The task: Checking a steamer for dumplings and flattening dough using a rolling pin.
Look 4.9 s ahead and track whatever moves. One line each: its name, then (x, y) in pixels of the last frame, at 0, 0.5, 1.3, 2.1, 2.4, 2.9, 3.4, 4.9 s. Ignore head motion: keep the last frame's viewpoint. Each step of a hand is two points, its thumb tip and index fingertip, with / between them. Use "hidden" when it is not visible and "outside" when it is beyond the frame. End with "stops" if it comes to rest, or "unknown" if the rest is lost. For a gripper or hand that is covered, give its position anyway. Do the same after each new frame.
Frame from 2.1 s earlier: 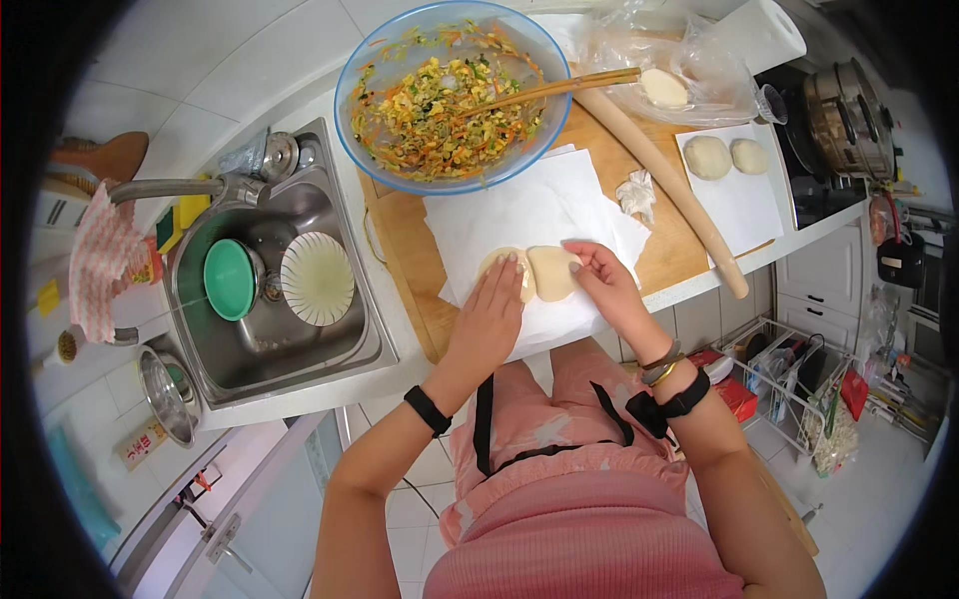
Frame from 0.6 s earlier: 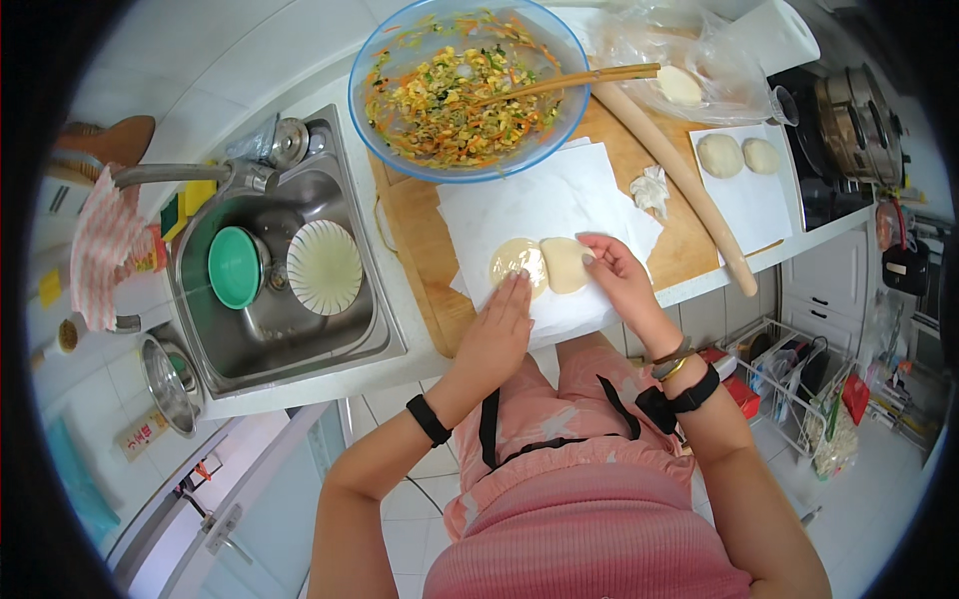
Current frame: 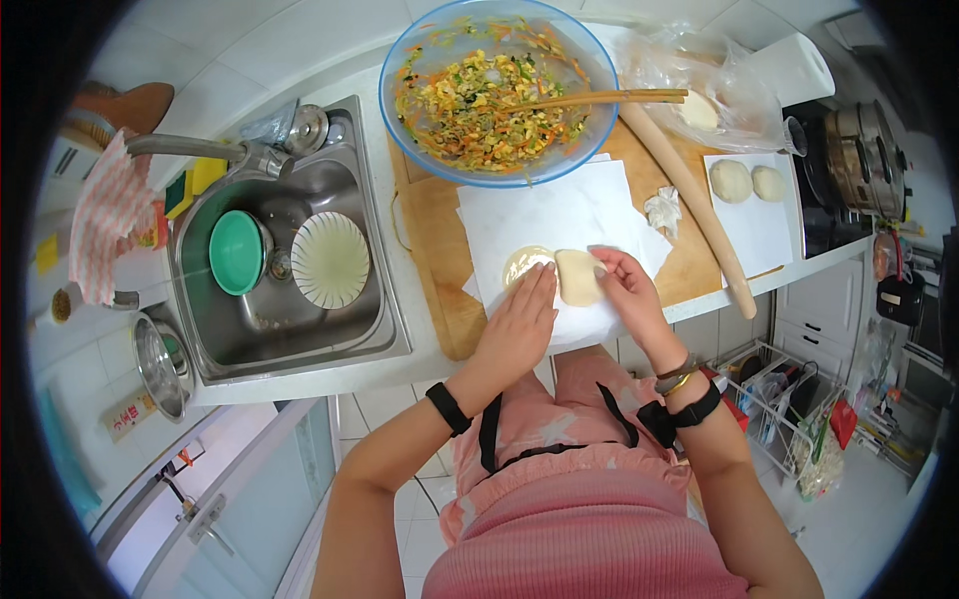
round dough wrapper: (578, 277) (543, 276) (522, 285) (533, 280) (562, 290) (571, 294) (535, 277) (573, 246)
left hand: (551, 316)/(550, 285) (474, 354)/(482, 317) (459, 353)/(468, 321) (510, 297)/(515, 275) (514, 298)/(514, 276) (510, 300)/(513, 280) (516, 313)/(513, 296) (514, 306)/(513, 281)
right hand: (597, 274)/(592, 251) (551, 283)/(545, 265) (531, 278)/(529, 263) (558, 287)/(551, 277) (595, 306)/(586, 294) (600, 298)/(589, 289) (539, 257)/(536, 241) (599, 254)/(603, 248)

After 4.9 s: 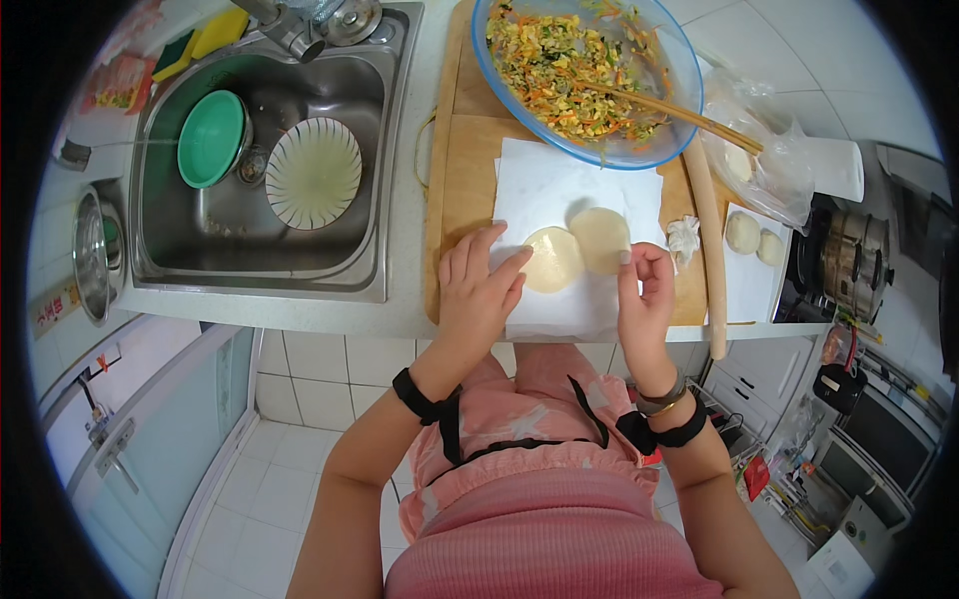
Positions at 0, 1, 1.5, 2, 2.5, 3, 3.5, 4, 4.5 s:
round dough wrapper: (599, 240) (550, 255) (546, 258) stops
right hand: (624, 257)/(628, 252) (548, 287)/(550, 268) (559, 255)/(566, 228) (560, 249)/(569, 230) (563, 268)/(567, 252) (565, 252)/(570, 224) (559, 248)/(566, 235) (565, 279)/(571, 268) (564, 287)/(567, 275)

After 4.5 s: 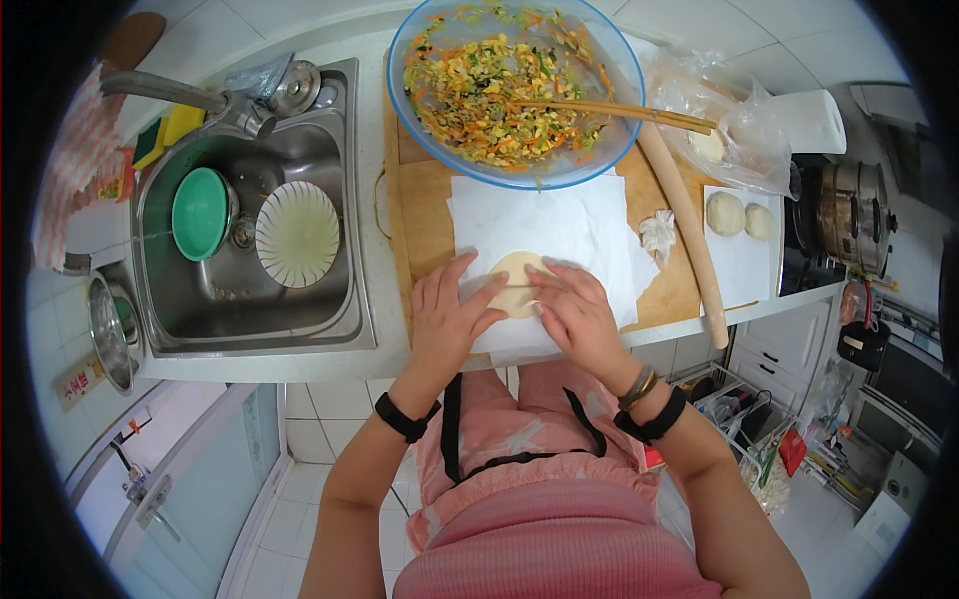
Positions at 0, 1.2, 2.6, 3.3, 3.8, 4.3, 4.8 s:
round dough wrapper: (517, 288) (537, 316) (609, 327) (624, 333) stops
left hand: (500, 317)/(504, 280) (219, 289)/(228, 262) (333, 305)/(347, 280) (526, 329)/(534, 284) (529, 322)/(543, 284) (516, 340)/(524, 298) (525, 351)/(537, 313)
right hand: (543, 308)/(544, 296) (568, 334)/(562, 328) (632, 346)/(632, 337) (647, 354)/(647, 345) stops

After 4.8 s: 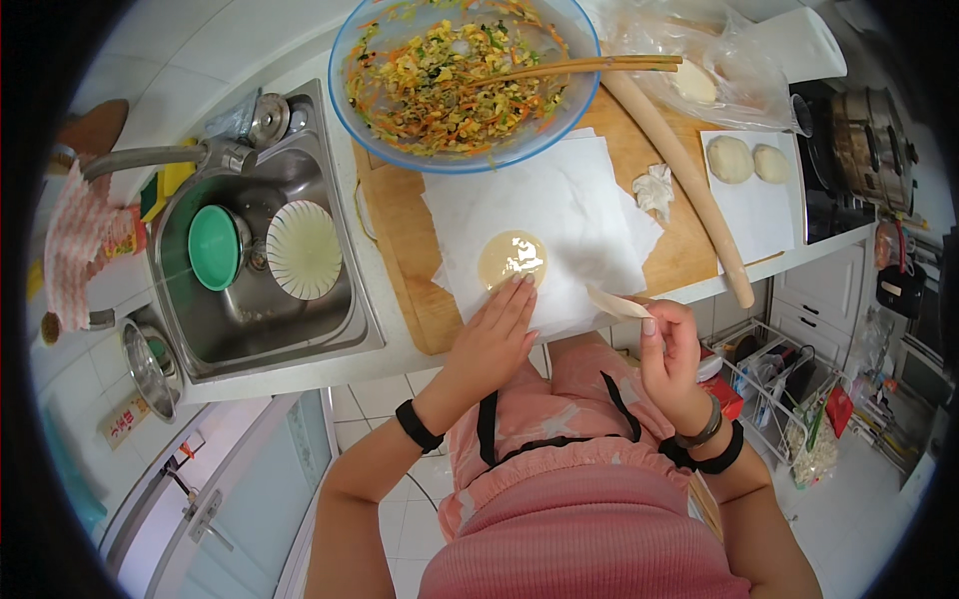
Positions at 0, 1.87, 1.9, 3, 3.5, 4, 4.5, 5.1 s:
round dough wrapper: (617, 304) (636, 280) (632, 282) (522, 282) (515, 272) (515, 268) (514, 268) (505, 270)
crumpled white paper towel: (653, 190) (402, 191) (403, 186) (419, 192) stops
left hand: (529, 333)/(534, 294) (421, 186)/(388, 155) (417, 186)/(383, 153) (495, 295)/(486, 294) (488, 285)/(479, 282) (481, 284)/(473, 273) (501, 326)/(513, 290) (508, 329)/(523, 295)
right hand: (645, 326)/(644, 313) (671, 294)/(668, 277) (664, 297)/(661, 280) (542, 272)/(550, 268) (538, 258)/(546, 254) (542, 255)/(546, 245) (548, 293)/(529, 261) (530, 294)/(509, 258)

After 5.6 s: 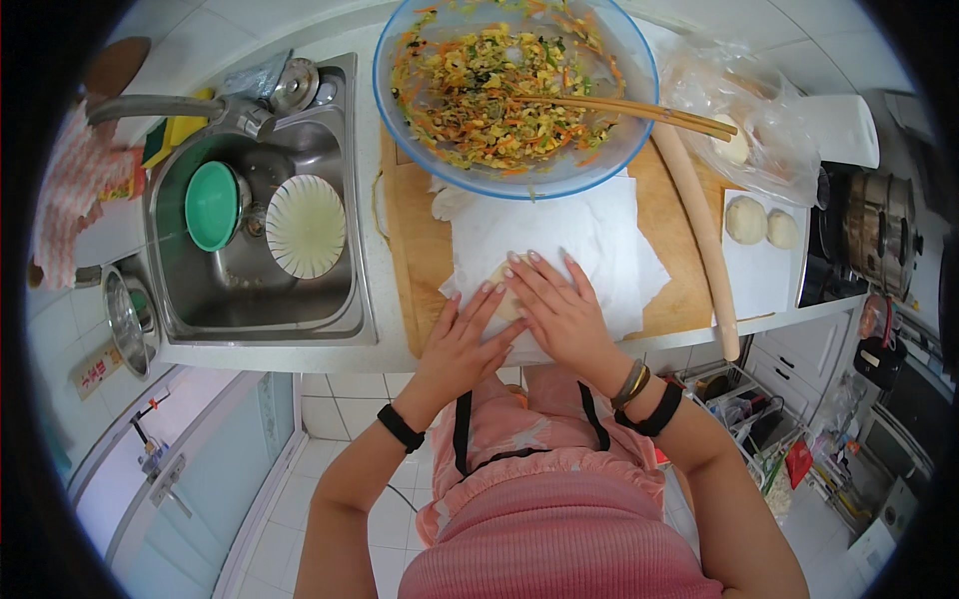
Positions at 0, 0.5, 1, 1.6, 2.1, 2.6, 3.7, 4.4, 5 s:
round dough wrapper: (506, 291) (528, 287) stops
wooden rolling pin: (706, 235) (706, 235) (706, 235) (706, 235) (706, 235) (706, 235) (676, 184) (667, 187) (627, 149)
left hand: (502, 348)/(525, 319) (286, 141)/(310, 132) (346, 200)/(360, 195) (484, 240)/(496, 205) (483, 289)/(510, 263) (513, 295)/(531, 260) unknown
right hand: (529, 310)/(514, 275) (590, 309)/(588, 266) (580, 330)/(582, 293) (536, 322)/(535, 287) (527, 321)/(526, 283) (660, 254)/(678, 218) (670, 197)/(692, 159) (668, 198)/(688, 168) (653, 211)/(669, 183)

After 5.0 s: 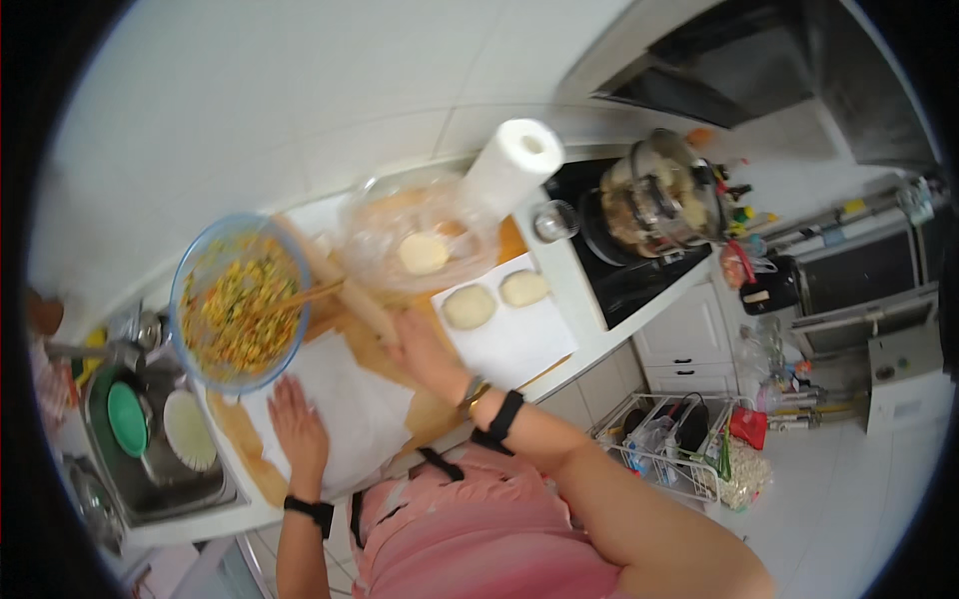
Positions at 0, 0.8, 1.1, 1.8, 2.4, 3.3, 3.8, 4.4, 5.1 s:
wooden rolling pin: (360, 304) (365, 281) (361, 288) (370, 304) (410, 339) (432, 352) stops
left hand: (308, 409)/(291, 378) (286, 408)/(271, 380) (323, 468)/(294, 447) (334, 477)/(295, 460) (290, 408)/(275, 384) (282, 550)/(276, 528) (319, 587)/(316, 571) (360, 515)/(375, 535) (364, 536)/(371, 539)
right hand: (387, 345)/(390, 317) (396, 333)/(403, 308) (384, 331)/(389, 304) (380, 336)/(388, 294) (473, 421)/(483, 388) (422, 480)/(428, 460) (401, 430)/(404, 418) (411, 508)/(410, 490) (414, 457)/(410, 451)

